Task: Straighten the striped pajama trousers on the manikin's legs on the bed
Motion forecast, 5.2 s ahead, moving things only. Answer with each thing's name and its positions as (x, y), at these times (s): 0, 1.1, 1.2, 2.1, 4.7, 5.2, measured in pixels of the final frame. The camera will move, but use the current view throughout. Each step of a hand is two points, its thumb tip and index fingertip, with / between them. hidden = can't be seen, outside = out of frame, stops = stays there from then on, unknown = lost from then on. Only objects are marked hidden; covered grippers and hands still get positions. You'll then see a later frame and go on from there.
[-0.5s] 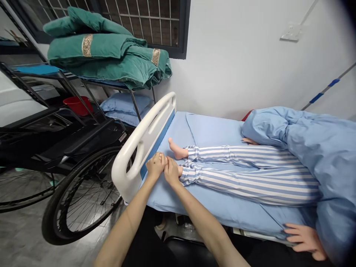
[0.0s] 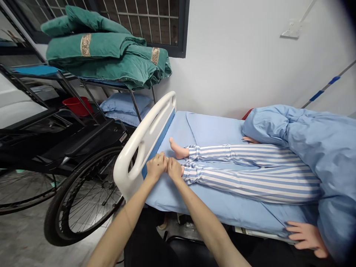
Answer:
right hand: (169, 160)/(167, 163) (168, 163)/(167, 158) (167, 164)/(167, 158) (165, 166)/(167, 158) (176, 150)/(177, 149) (177, 153)/(177, 149)

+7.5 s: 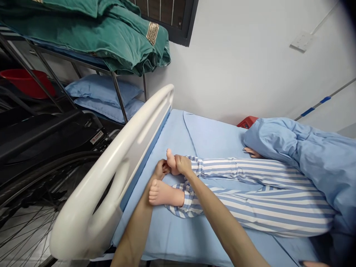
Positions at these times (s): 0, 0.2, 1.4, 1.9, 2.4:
left hand: (160, 180)/(161, 179) (151, 188)/(157, 188) (164, 159)/(162, 165) unknown

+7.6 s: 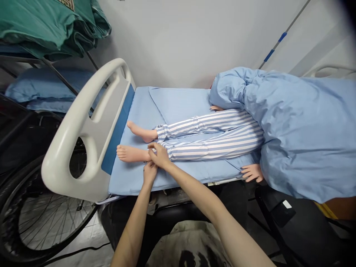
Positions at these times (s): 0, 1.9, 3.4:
striped pajama trousers: (211, 138) (200, 139) (205, 137)
left hand: (159, 161)/(158, 164) (151, 131)/(147, 134) (150, 137)/(149, 137)
right hand: (152, 149)/(149, 147) (199, 145)/(199, 144) (151, 134)/(151, 131)

